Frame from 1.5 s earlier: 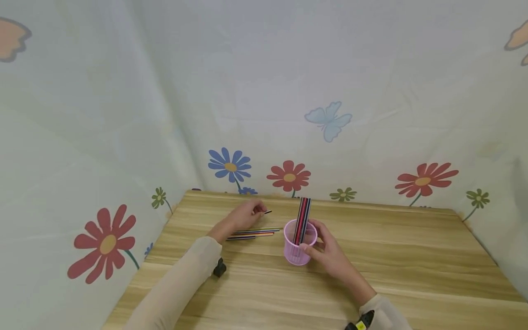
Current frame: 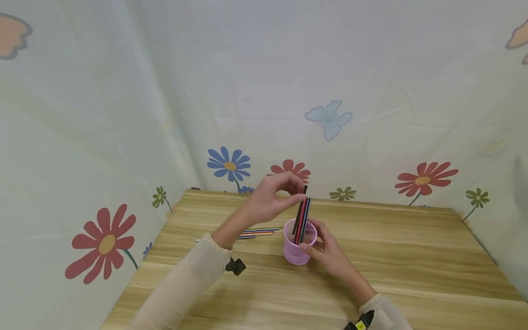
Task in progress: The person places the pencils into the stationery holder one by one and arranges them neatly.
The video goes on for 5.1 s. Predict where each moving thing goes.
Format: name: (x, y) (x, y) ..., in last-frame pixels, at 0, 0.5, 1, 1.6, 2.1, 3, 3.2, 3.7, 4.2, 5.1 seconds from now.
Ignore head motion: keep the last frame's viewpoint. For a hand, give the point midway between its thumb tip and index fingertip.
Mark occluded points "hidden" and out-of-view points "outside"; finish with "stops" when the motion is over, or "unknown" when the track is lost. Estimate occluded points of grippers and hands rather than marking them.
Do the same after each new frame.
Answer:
dark green pencil: (300, 209) (296, 214) (296, 222) stops
mustard yellow pencil: (257, 229) (257, 229) (257, 229) (257, 229) (257, 229) (257, 229) (257, 229) (257, 229) (257, 229) (278, 232)
left hand: (298, 193) (293, 193) (292, 200) (293, 201) (296, 202) (289, 206) (280, 207) (269, 219) (266, 225) (265, 225)

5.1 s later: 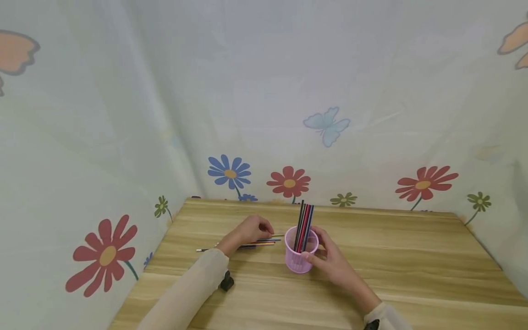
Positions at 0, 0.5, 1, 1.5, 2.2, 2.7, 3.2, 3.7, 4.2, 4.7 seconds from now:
mustard yellow pencil: (272, 236) (274, 233) (273, 233) (273, 232) (273, 234) (274, 234) (273, 234) (274, 228) (270, 210) (283, 209)
left hand: (266, 233) (267, 233) (267, 233) (267, 232) (266, 232) (267, 233) (266, 232) (268, 225) (274, 206) (286, 196)

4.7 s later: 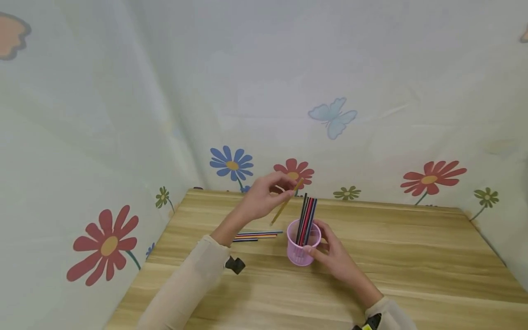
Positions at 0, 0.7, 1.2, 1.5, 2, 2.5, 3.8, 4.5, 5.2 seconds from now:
mustard yellow pencil: (285, 203) (296, 204) (299, 214) (298, 221) stops
teal pencil: (256, 234) (256, 234) (256, 234) (256, 234) (256, 234) (256, 234) (272, 229) (272, 226) (262, 216)
left hand: (289, 189) (292, 186) (295, 198) (296, 204) (297, 208) (284, 208) (268, 228) (268, 224) (272, 207)

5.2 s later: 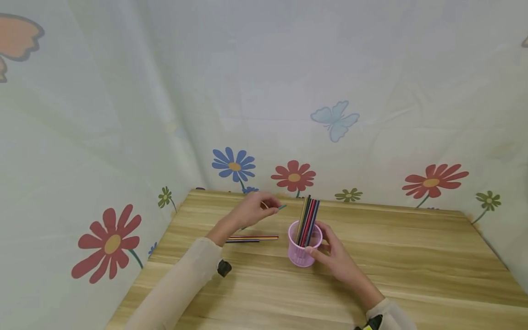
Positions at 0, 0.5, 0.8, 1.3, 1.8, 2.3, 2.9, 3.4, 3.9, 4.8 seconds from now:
teal pencil: (264, 217) (276, 213) (282, 212) (295, 204) (299, 212) (298, 220) (301, 224) stops
red pencil: (250, 237) (250, 237) (250, 237) (250, 237) (250, 237) (250, 237) (250, 237) (250, 237) (250, 237) (269, 236)
left hand: (274, 208) (285, 201) (287, 196) (291, 185) (294, 191) (294, 201) (297, 211) (283, 212) (268, 224) (263, 232)

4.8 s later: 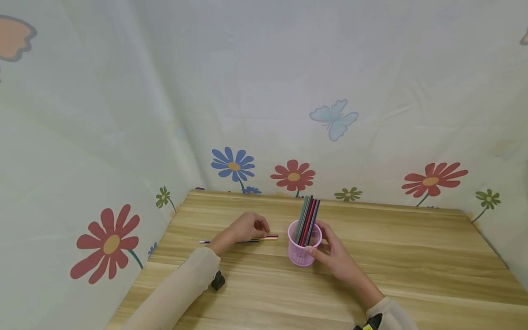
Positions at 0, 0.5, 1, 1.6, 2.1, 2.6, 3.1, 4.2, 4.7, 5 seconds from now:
red pencil: (269, 236) (270, 236) (270, 232) (258, 219) (273, 217) (289, 212) (294, 201) (301, 222) stops
navy blue pencil: (243, 241) (236, 249) (229, 259) (229, 266) stops
left hand: (263, 232) (264, 233) (264, 230) (266, 210) (278, 200) (290, 194) (291, 184) (298, 205) (296, 206) (291, 209)

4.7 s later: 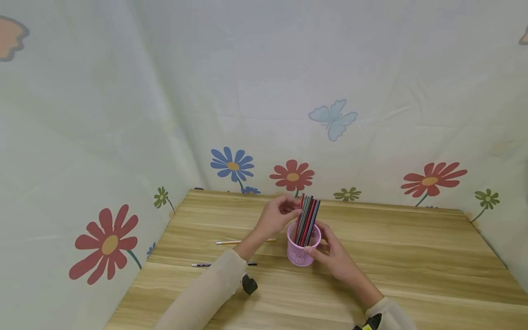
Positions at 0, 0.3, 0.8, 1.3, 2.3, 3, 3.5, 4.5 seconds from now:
bright yellow pencil: (236, 242) (236, 242) (236, 242) (236, 242) (269, 244) (263, 232) (277, 244) (289, 215)
left hand: (295, 206) (290, 209) (277, 217) (265, 235) (264, 240) (266, 222) (271, 210) (277, 186)

